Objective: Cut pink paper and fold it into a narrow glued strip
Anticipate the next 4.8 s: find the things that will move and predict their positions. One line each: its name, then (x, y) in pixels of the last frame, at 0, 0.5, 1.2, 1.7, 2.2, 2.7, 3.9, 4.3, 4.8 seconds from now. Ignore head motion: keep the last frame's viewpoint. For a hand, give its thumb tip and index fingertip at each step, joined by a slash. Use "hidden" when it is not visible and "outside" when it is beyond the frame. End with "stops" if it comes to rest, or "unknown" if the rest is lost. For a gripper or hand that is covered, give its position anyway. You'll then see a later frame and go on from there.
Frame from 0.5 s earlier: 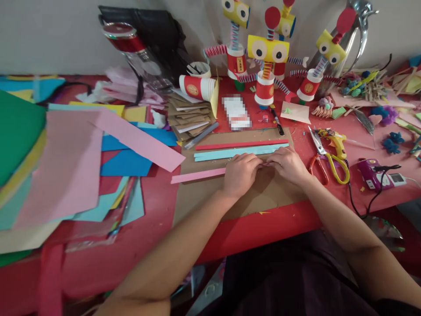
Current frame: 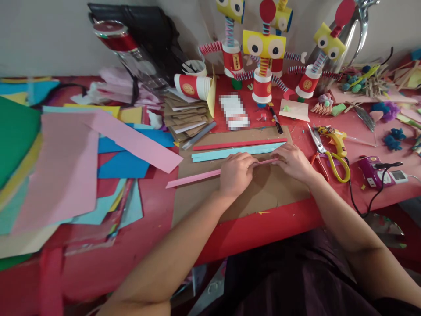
narrow folded pink paper strip: (222, 171) (225, 171) (222, 173) (235, 171) (244, 170) (252, 169) stops
yellow hot glue gun: (336, 138) (336, 138) (336, 138) (336, 138) (336, 138) (334, 138) (294, 171) (288, 171) (294, 168)
left hand: (253, 161)/(259, 166) (254, 164)/(261, 167) (250, 160)/(255, 164) (256, 163)/(260, 166) (261, 167)/(264, 164) (256, 167)/(265, 163) (258, 165)/(261, 165) (253, 166)/(261, 164) (252, 166)/(260, 164)
right hand: (273, 161)/(270, 161) (265, 163)/(261, 165) (285, 143)/(282, 148) (287, 148)/(282, 153) (280, 153)/(274, 159) (329, 143)/(329, 137) (293, 180)/(295, 174) (288, 180)/(291, 175) (292, 178)/(295, 173)

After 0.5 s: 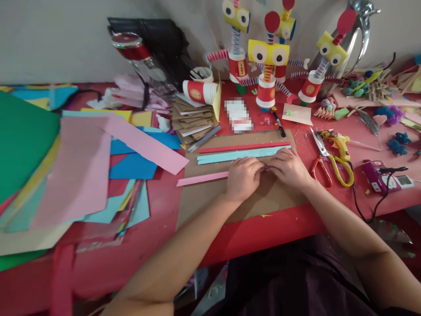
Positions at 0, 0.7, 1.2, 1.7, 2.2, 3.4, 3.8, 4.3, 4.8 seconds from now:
narrow folded pink paper strip: (229, 174) (226, 175) (238, 174) (248, 173) (255, 171) stops
yellow hot glue gun: (339, 141) (339, 141) (339, 141) (339, 141) (336, 142) (297, 174) (291, 174) (296, 172) (300, 170)
right hand: (268, 166)/(264, 168) (288, 147)/(285, 151) (290, 151)/(285, 157) (283, 156)/(277, 162) (332, 147)/(332, 141) (296, 183)/(298, 177) (291, 183)/(294, 178) (295, 181)/(298, 176) (296, 180)/(299, 171)

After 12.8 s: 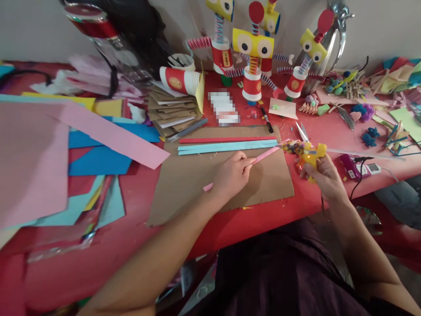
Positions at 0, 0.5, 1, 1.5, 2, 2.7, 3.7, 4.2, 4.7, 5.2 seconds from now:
narrow folded pink paper strip: (249, 165) (249, 164) (249, 164) (247, 166) (248, 164) (249, 163) (248, 163) (257, 146) (253, 149) (244, 147)
yellow hot glue gun: (310, 154) (287, 163) (291, 157) (301, 151) (303, 147) (306, 144) (320, 133) stops
left hand: (248, 164)/(256, 161) (250, 163)/(255, 161) (247, 166)/(257, 161) (247, 166)/(257, 160) (247, 167)/(257, 160) (247, 167)/(257, 160) (248, 163)/(250, 167) (243, 154)/(249, 155) (231, 153)/(241, 156) (227, 150)/(235, 154)
right hand: (301, 164)/(305, 157) (282, 172)/(286, 168) (287, 167)/(290, 162) (295, 159)/(299, 150) (297, 156)/(302, 149) (298, 153)/(302, 149) (317, 131)/(318, 139) (245, 155)/(247, 152) (257, 144)/(260, 143) (281, 122)/(284, 128)

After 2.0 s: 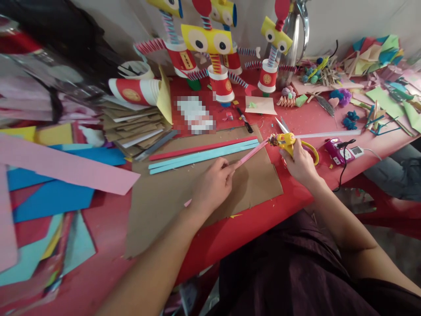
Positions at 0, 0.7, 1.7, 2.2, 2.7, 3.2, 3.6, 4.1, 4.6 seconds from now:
narrow folded pink paper strip: (232, 169) (232, 168) (230, 168) (231, 150) (229, 153) (219, 152) (219, 148) (224, 153) (210, 151)
yellow hot glue gun: (285, 141) (287, 138) (301, 124) (296, 126) stops
left hand: (231, 172)/(241, 163) (231, 172)/(241, 162) (230, 168)/(235, 171) (219, 160)/(228, 160) (207, 161)/(220, 162) (203, 159)/(213, 162) (201, 157)/(209, 162) (206, 160)/(219, 160) (203, 157)/(213, 160)
right hand: (281, 151)/(285, 143) (282, 148)/(285, 143) (298, 123)/(300, 130) (218, 162)/(222, 158) (231, 148)/(236, 146) (254, 120)/(259, 126) (276, 107)/(274, 113) (246, 130)/(250, 136) (232, 144)/(229, 137)

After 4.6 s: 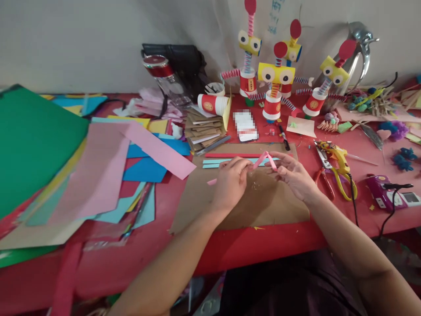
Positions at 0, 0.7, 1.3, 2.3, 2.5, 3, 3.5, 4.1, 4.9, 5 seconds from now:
narrow folded pink paper strip: (255, 164) (274, 170) (254, 163) (250, 153) (252, 155) stops
wide pink paper strip: (160, 150) (160, 150) (160, 150) (160, 150) (160, 150) (160, 150) (150, 148) (238, 140) (242, 180) (242, 180)
left hand: (245, 166)/(252, 170) (257, 173)/(266, 174) (246, 165)/(252, 168) (211, 153)/(209, 150) (211, 156)/(213, 153) (126, 142)/(139, 142) (154, 148)/(113, 133) (252, 163)/(238, 159) (268, 190)/(268, 187) (266, 186)/(265, 188)
right hand: (278, 164)/(272, 155) (265, 171)/(266, 172) (301, 146)/(303, 150) (292, 151)/(292, 148) (292, 155)/(288, 154) (302, 149)/(297, 146) (301, 149)/(294, 147) (256, 183)/(253, 172) (284, 178)/(274, 170) (284, 179)/(274, 169)

